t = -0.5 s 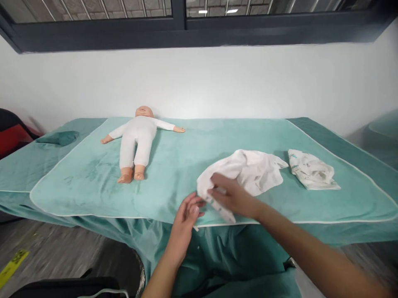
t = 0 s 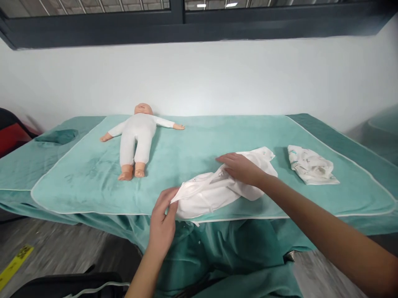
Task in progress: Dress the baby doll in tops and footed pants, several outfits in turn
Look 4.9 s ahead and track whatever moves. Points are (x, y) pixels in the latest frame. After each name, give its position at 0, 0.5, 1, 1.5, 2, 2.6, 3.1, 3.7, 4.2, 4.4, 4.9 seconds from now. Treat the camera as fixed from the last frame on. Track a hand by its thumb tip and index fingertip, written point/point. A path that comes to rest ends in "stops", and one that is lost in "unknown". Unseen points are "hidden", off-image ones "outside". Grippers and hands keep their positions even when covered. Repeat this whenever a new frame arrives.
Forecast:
white long-sleeved baby top: (221, 186) (218, 186) (221, 160) (215, 166) (211, 163) (207, 154) stops
left hand: (175, 200)/(181, 192) (192, 168)/(197, 159) (175, 145)/(173, 145) (191, 148)/(193, 141) (196, 150)/(194, 141) (193, 140)/(191, 135) (192, 141)/(189, 133) (191, 142)/(189, 133) (189, 143)/(189, 139) (185, 146)/(189, 140) (162, 153)/(160, 150)
right hand: (227, 167)/(217, 163) (231, 152)/(233, 152) (272, 131)/(262, 126) (234, 143)/(228, 140) (218, 147)/(218, 141) (207, 142)/(210, 134) (206, 138)/(201, 136) (204, 139)/(204, 130) (203, 138)/(205, 132) (203, 138)/(205, 133) (193, 150)/(191, 143)

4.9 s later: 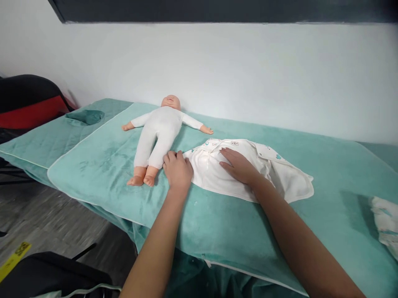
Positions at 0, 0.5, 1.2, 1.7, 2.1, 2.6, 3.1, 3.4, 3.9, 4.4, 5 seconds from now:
left hand: (185, 159)/(182, 155) (178, 149)/(180, 146) (208, 172)/(209, 173) (219, 188)/(214, 186) (234, 196)/(235, 196) (236, 202)/(233, 202) (236, 205)/(236, 204) (236, 202)/(237, 200) (235, 200)/(235, 200) (238, 203)/(238, 199) (270, 203)/(270, 202)
right hand: (222, 163)/(220, 152) (218, 163)/(220, 160) (215, 144)/(213, 146) (214, 148)/(214, 149) (213, 149)/(213, 149) (214, 151)/(212, 148) (225, 172)/(220, 159) (301, 168)/(300, 167) (313, 151)/(314, 149) (301, 169)/(304, 170) (337, 182)/(335, 187)

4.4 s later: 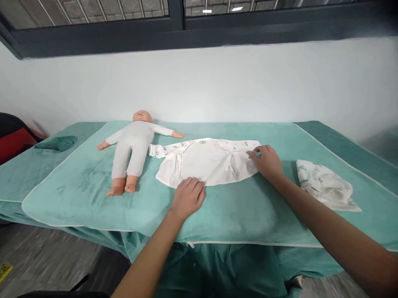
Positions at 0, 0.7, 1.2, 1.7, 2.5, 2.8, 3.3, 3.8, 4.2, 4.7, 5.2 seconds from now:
left hand: (203, 189)/(204, 187) (229, 184)/(230, 183) (237, 191)/(235, 190) (237, 190)/(236, 185) (240, 192)/(240, 183) (242, 181)/(236, 176) (234, 169)/(229, 169) (234, 170)/(231, 172) (238, 171)/(235, 174) (244, 175)/(241, 181) (170, 173)/(165, 168)
right hand: (250, 152)/(254, 153) (265, 156)/(267, 160) (236, 160)/(230, 155) (233, 140)/(233, 144) (243, 157)/(245, 150) (235, 151)/(232, 146) (229, 143)/(230, 145) (230, 142)/(231, 143) (227, 146)/(223, 147) (219, 151)/(216, 146) (209, 154)/(210, 145)

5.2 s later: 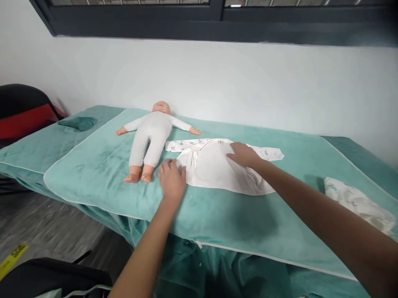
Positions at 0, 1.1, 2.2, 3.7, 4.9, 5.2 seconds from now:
left hand: (187, 168)/(182, 162) (203, 183)/(209, 180) (203, 177)/(201, 184) (180, 178)/(188, 167) (190, 175)/(195, 176) (190, 175)/(195, 177)
right hand: (226, 154)/(227, 146) (210, 139)/(208, 138) (197, 149)/(195, 144) unknown

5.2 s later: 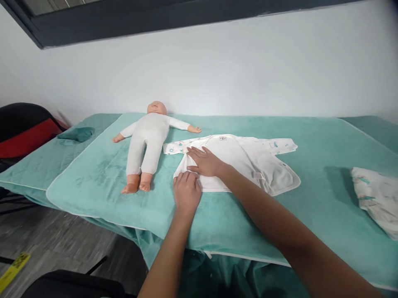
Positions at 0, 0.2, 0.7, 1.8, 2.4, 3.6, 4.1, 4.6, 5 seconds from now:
baby doll: (150, 136) (150, 136) (150, 136) (150, 136) (150, 136) (154, 140) (156, 136) (232, 158) (235, 162)
right hand: (188, 168)/(186, 154) (192, 161)/(191, 150) (224, 161)/(227, 150) (211, 152)/(216, 142) (211, 153)/(213, 143) (156, 116)/(164, 117) (152, 109)/(157, 112) (225, 119)/(220, 120) (216, 124)/(214, 116)

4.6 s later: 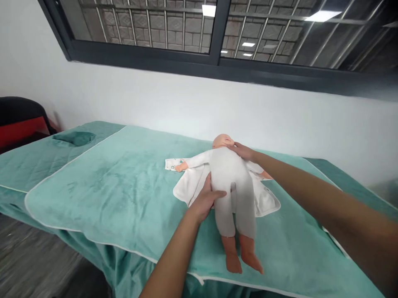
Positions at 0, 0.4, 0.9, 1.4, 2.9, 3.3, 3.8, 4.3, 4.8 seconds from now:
white long-sleeved baby top: (227, 189) (227, 189) (227, 189) (208, 189) (224, 190) (229, 192) (228, 190) (230, 186) (222, 183)
baby doll: (230, 178) (233, 182) (232, 182) (231, 181) (229, 179) (223, 180) (223, 183) (223, 185) (228, 184)
left hand: (227, 193)/(218, 169) (217, 180)/(221, 182) (205, 177)/(206, 174) (191, 167)/(193, 167) (198, 164)/(199, 165) (207, 153)/(208, 157) (205, 170)/(202, 168) (246, 185)/(247, 188) (190, 179)/(192, 167)
right hand: (225, 146)/(221, 146) (218, 148)/(216, 142) (201, 162)/(198, 159) (203, 163)/(205, 162) (242, 154)/(241, 164) (228, 153)/(225, 159) (231, 153)/(229, 162) (235, 157)/(234, 165) (238, 152)/(234, 152)

